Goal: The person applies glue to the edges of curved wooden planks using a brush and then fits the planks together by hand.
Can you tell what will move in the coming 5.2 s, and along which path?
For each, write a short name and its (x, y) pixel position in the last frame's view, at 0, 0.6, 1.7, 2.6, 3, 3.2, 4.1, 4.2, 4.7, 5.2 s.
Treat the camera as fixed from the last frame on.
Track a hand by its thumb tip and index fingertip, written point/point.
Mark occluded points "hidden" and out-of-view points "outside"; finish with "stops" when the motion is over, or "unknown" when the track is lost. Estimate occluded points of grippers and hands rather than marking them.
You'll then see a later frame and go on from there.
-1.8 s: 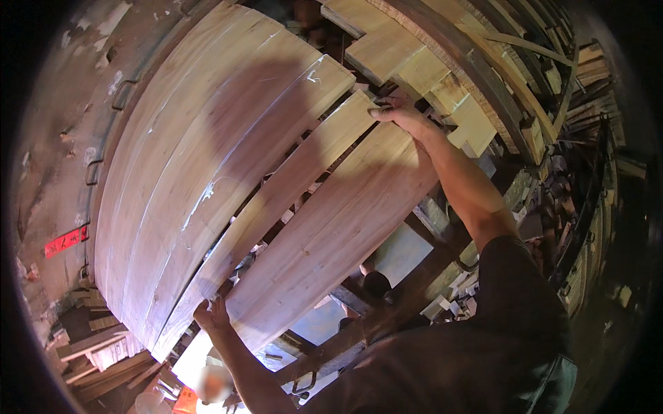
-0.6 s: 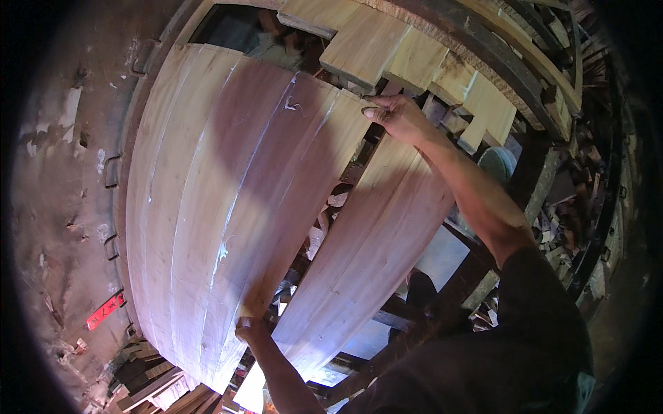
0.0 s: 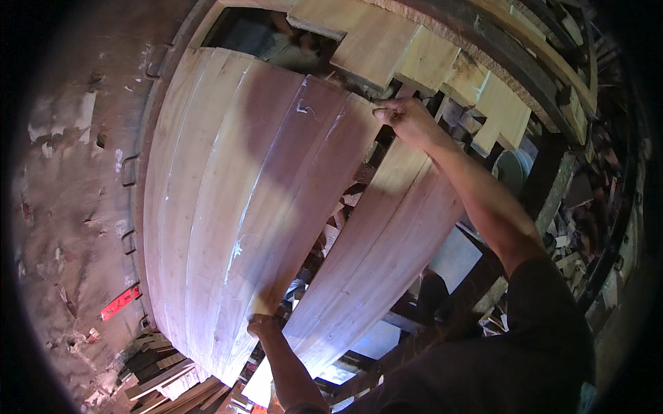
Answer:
narrow wooden plank: (298, 207) (302, 211) (315, 241) (249, 246) stops
narrow wooden plank: (352, 233) (352, 233) (352, 233) (290, 298) (281, 282) (283, 283) (274, 266) stops
cut-open plastic glue jug: hidden hidden hidden (279, 403) (287, 410) outside outside outside outside outside
glue brush: hidden hidden hidden hidden hidden hidden outside outside (287, 411) (246, 398)
left hand: (246, 302)/(254, 297) (246, 298)/(254, 292) (267, 300)/(262, 310) (291, 411)/(263, 408) (297, 411)/(279, 413) outside outside outside outside outside
right hand: (378, 113)/(379, 104) (374, 119)/(377, 110) (404, 87)/(406, 80) (295, 321)/(279, 310) (298, 319)/(279, 309) (297, 327)/(273, 320) outside outside (284, 408)/(288, 410) (248, 398)/(248, 396)

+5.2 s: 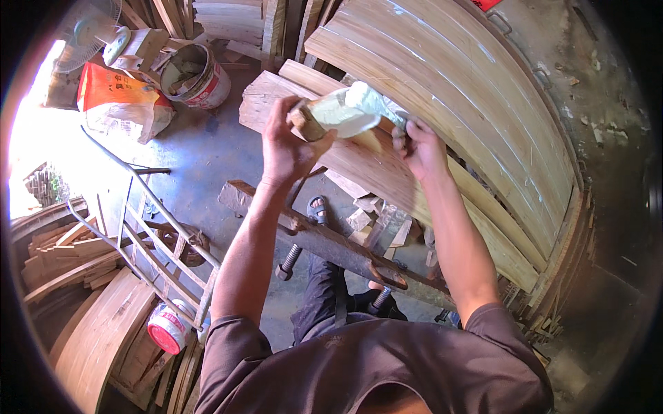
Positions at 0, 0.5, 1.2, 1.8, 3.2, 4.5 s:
cut-open plastic glue jug: (334, 115) (257, 80) (362, 126) (482, 236) (529, 235) (495, 234)
glue brush: (377, 105) (335, 73) (452, 165) (521, 237) (530, 248) (526, 243)
left hand: (331, 131)/(304, 101) (259, 96)/(225, 81) (353, 143)/(320, 116) (472, 248)/(479, 232) (526, 245)/(532, 224) (496, 246)/(488, 225)
right hand: (408, 123)/(400, 119) (367, 78)/(364, 79) (464, 174)/(463, 170) (525, 247)/(526, 242) (537, 254)/(534, 251) (528, 250)/(529, 245)

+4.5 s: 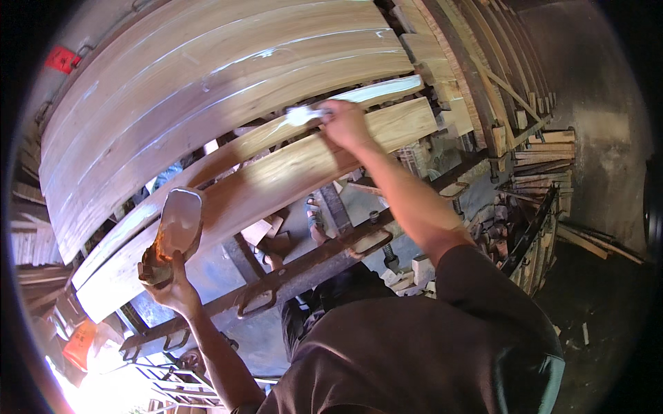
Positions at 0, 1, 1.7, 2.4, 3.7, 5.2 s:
cut-open plastic glue jug: (174, 234) (179, 253) (176, 253) (180, 251) (177, 258) (151, 310)
glue brush: (309, 114) (380, 90) (377, 87) (430, 86) (415, 79) (159, 209)
left hand: (175, 253)/(145, 256) (178, 280)/(153, 286) (184, 280)/(176, 279) (189, 277)/(176, 273) (188, 280)/(176, 277) (167, 322)/(137, 318)
right hand: (324, 117)/(319, 109) (395, 93)/(395, 88) (393, 97)/(389, 89) (437, 90)/(434, 83) (433, 85)/(428, 79) (175, 211)/(173, 202)

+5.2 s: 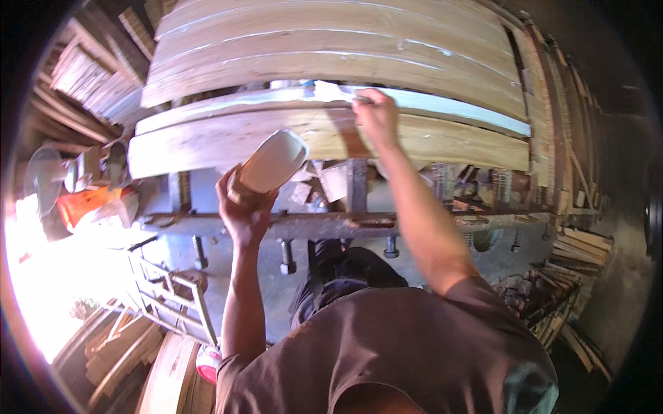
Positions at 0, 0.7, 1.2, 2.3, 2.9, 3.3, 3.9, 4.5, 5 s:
cut-open plastic glue jug: (267, 168) (273, 145) (211, 116) (165, 159) (149, 167) (145, 169) (140, 172) stops
glue brush: (338, 94) (310, 137) (354, 95) (307, 93) (293, 98) (197, 104) (169, 111) (157, 121) (128, 125)
left hand: (276, 189)/(240, 168) (274, 167)/(236, 144) (207, 138)/(187, 125) (167, 180)/(144, 165) (153, 184)/(132, 172) (154, 185)/(135, 171) (148, 186)/(132, 175) stops
right hand: (355, 104)/(354, 98) (342, 143)/(337, 135) (377, 104)/(375, 104) (323, 87)/(324, 86) (304, 91)/(304, 89) (205, 91)/(207, 91) (168, 99)/(167, 100) (158, 107)/(155, 115) (134, 112)/(130, 118)

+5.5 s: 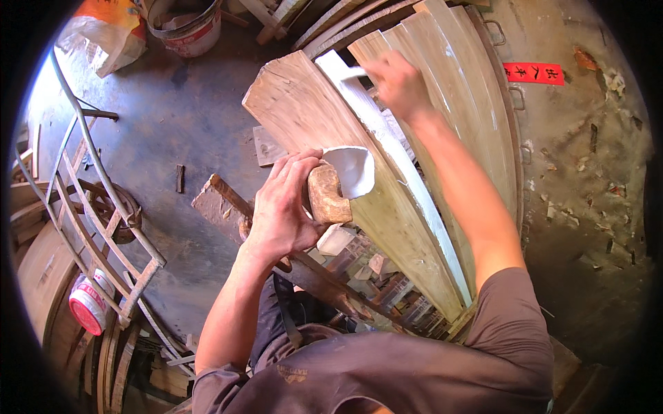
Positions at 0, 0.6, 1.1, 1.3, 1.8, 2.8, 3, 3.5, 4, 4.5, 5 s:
cut-open plastic glue jug: (340, 181) (341, 182) (337, 181) (340, 182) (339, 184) (368, 209) (409, 241) (446, 280) (424, 240) (332, 186) (330, 185)
glue brush: (352, 72) (420, 193) (375, 128) (427, 204) (327, 39) (432, 242) (444, 256) (435, 277) (446, 255) (415, 203) (412, 185)
left hand: (328, 210)/(323, 162) (329, 208)/(322, 160) (325, 210)/(321, 156) (327, 211)/(323, 159) (325, 208)/(324, 165) (351, 229)/(358, 186) (393, 259)/(412, 227) (433, 289)/(452, 271) (411, 259)/(420, 231) (321, 215)/(309, 176) (317, 215)/(310, 168)
right hand: (381, 74)/(368, 71) (444, 195)/(434, 190) (408, 141)/(396, 137) (447, 209)/(440, 202) (353, 36)/(345, 35) (439, 254)/(438, 252) (443, 270)/(448, 265) (439, 285)/(439, 285) (446, 267)/(445, 268) (422, 218)/(421, 214) (419, 200)/(418, 194)

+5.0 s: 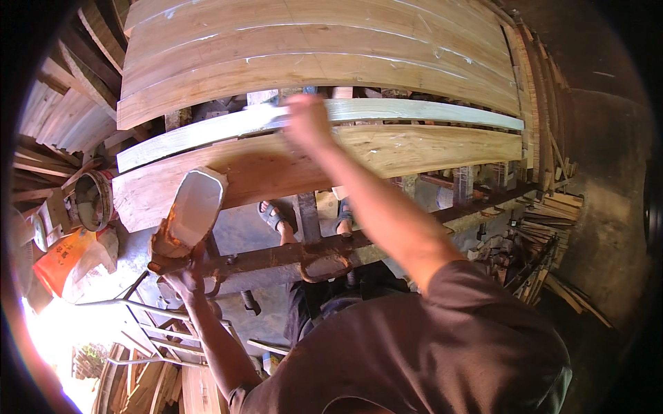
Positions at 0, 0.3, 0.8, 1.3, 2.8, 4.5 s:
cut-open plastic glue jug: (189, 217) (190, 220) (188, 237) (179, 245) (310, 231) (412, 185)
glue brush: (269, 114) (266, 117) (190, 141) (362, 110) (471, 115) (525, 128)
left hand: (201, 243)/(163, 231) (201, 246)/(162, 233) (202, 261)/(160, 242) (198, 280)/(161, 255) (339, 260)/(294, 253) (430, 215)/(398, 210)
right hand: (294, 113)/(289, 109) (293, 114)/(289, 117) (217, 135)/(212, 133) (376, 107)/(374, 108) (486, 117)/(485, 116) (531, 131)/(531, 129)

